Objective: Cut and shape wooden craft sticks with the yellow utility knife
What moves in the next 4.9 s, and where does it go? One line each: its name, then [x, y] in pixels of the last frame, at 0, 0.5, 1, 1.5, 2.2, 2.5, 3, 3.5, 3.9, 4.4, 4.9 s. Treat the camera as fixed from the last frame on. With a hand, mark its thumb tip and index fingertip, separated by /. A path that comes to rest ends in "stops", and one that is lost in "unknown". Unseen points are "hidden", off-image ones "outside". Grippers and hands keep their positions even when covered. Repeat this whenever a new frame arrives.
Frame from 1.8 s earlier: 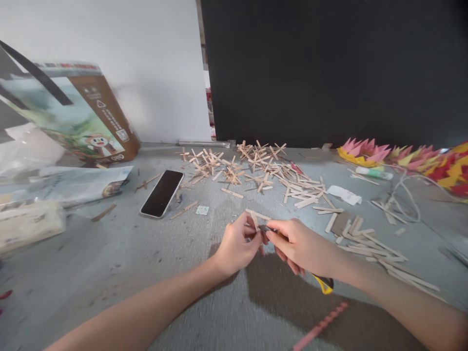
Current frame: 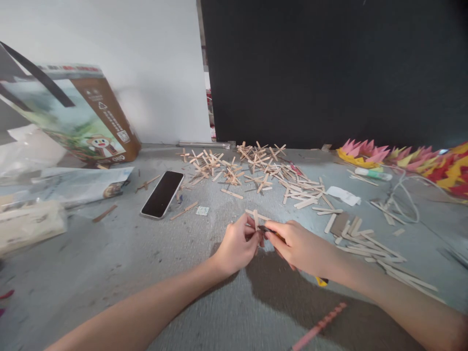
yellow and black utility knife: [294, 254] [293, 254] [292, 254] [289, 251] [284, 228] [283, 223] stops
left hand: [263, 233]/[256, 235] [262, 234]/[256, 234] [261, 234]/[263, 214] [258, 239]/[263, 214] [263, 223]/[252, 204] [266, 225]/[256, 207] [272, 232]/[261, 209] [271, 231]/[258, 211] stops
right hand: [267, 234]/[271, 247] [268, 235]/[271, 246] [268, 235]/[271, 246] [269, 236]/[268, 245] [271, 226]/[263, 217] [275, 228]/[263, 223] [274, 226]/[263, 224] [273, 226]/[262, 222] [271, 228]/[260, 225] stops

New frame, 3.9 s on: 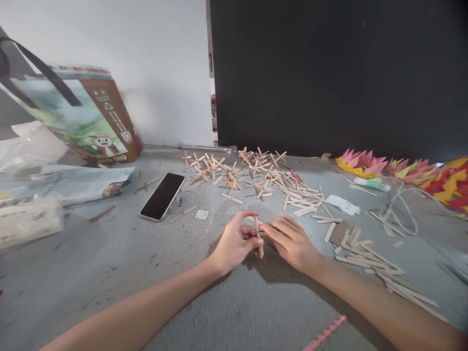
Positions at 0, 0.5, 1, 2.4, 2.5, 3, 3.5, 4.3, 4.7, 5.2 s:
left hand: [269, 239]/[259, 218] [271, 239]/[260, 218] [271, 239]/[261, 219] [269, 239]/[261, 220] [269, 237]/[261, 220] [270, 238]/[261, 220] [270, 238]/[260, 219] [253, 218]/[245, 221] [257, 219]/[256, 231] [258, 221]/[256, 231]
right hand: [271, 235]/[260, 231] [271, 234]/[260, 231] [270, 235]/[260, 232] [268, 236]/[260, 233] [270, 235]/[260, 232] [269, 235]/[260, 233] [269, 236]/[259, 234] [267, 234]/[268, 228] [276, 224]/[273, 222] [279, 226]/[270, 214]

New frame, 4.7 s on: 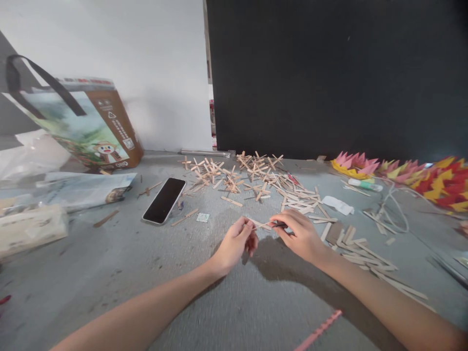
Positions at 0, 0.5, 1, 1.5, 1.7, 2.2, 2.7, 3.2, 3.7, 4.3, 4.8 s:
left hand: [255, 219]/[255, 231] [256, 222]/[256, 231] [258, 226]/[260, 233] [258, 226]/[261, 234] [258, 227]/[261, 234] [259, 228]/[260, 240] [262, 229]/[263, 241] [261, 229]/[261, 242] [264, 230]/[262, 243] [258, 227]/[259, 239] [253, 223]/[253, 228]
right hand: [274, 225]/[271, 222] [276, 226]/[268, 215] [271, 236]/[259, 228] [273, 234]/[262, 229] [272, 234]/[262, 229] [271, 233]/[263, 231] [272, 233]/[263, 232] [271, 233]/[261, 230] [271, 234]/[262, 232] [279, 226]/[268, 221] [271, 225]/[270, 225]

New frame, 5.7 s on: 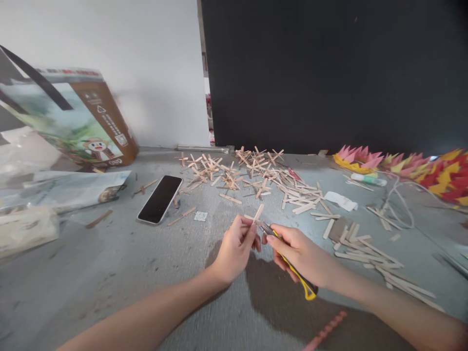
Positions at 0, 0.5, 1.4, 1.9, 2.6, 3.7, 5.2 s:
yellow and black utility knife: [290, 262] [292, 269] [287, 269] [297, 263] [287, 238] [289, 239] [287, 236]
left hand: [258, 225]/[254, 231] [259, 228]/[257, 236] [257, 228]/[257, 236] [255, 224]/[256, 236] [257, 226]/[261, 230] [253, 223]/[259, 229] [261, 233]/[263, 241]
right hand: [266, 237]/[268, 251] [266, 240]/[268, 252] [264, 242]/[267, 255] [267, 237]/[264, 246] [267, 224]/[267, 229] [278, 234]/[266, 223] [291, 236]/[276, 232]

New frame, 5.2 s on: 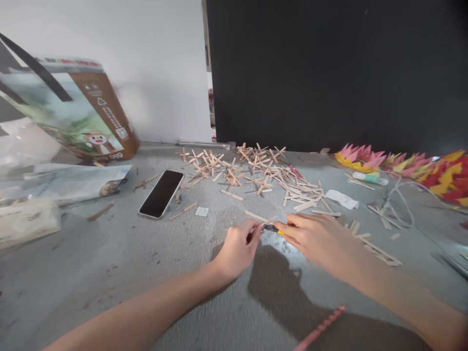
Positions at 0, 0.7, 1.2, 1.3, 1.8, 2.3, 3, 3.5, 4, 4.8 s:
yellow and black utility knife: [288, 232] [294, 221] [286, 218] [285, 222] [284, 226] [285, 232] [285, 233] [287, 244] [285, 251] [288, 237]
wooden craft stick cross: [262, 221] [260, 220] [255, 218] [253, 216] [247, 212] [252, 209] [255, 211] [255, 213] [254, 212] [251, 212]
left hand: [262, 229]/[264, 237] [258, 228]/[261, 237] [257, 219]/[258, 228] [255, 214]/[256, 224] [252, 213]/[255, 220] [252, 216]/[256, 220] [253, 220]/[256, 230] [253, 221]/[254, 237] [254, 220]/[255, 235] [254, 215]/[259, 220]
right hand: [292, 232]/[277, 228] [304, 227]/[289, 218] [269, 218]/[274, 227] [269, 218]/[271, 228] [271, 223]/[268, 222] [274, 229]/[264, 214] [273, 227]/[264, 212] [271, 230]/[262, 216] [267, 226]/[255, 226] [277, 229]/[268, 207]

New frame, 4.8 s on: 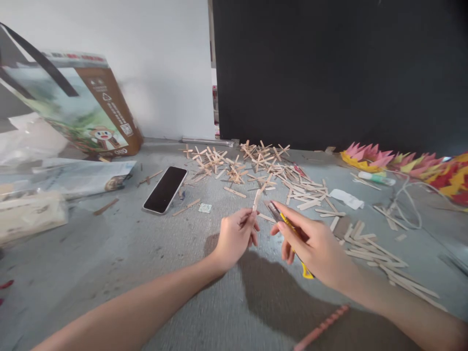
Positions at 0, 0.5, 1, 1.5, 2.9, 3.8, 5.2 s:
yellow and black utility knife: [292, 235] [287, 236] [290, 245] [301, 249] [290, 209] [305, 213] [305, 213]
single wooden craft stick: hidden hidden hidden hidden hidden [267, 204] [267, 220]
left hand: [258, 212]/[262, 218] [259, 216]/[263, 221] [258, 221]/[262, 227] [256, 222]/[261, 229] [254, 211]/[253, 213] [252, 210]/[247, 206] [263, 222]/[261, 210]
right hand: [281, 227]/[271, 205] [274, 228]/[268, 217] [275, 229]/[269, 222] [275, 225]/[270, 220] [283, 210]/[276, 198] [280, 211]/[274, 212] [270, 224]/[281, 241]

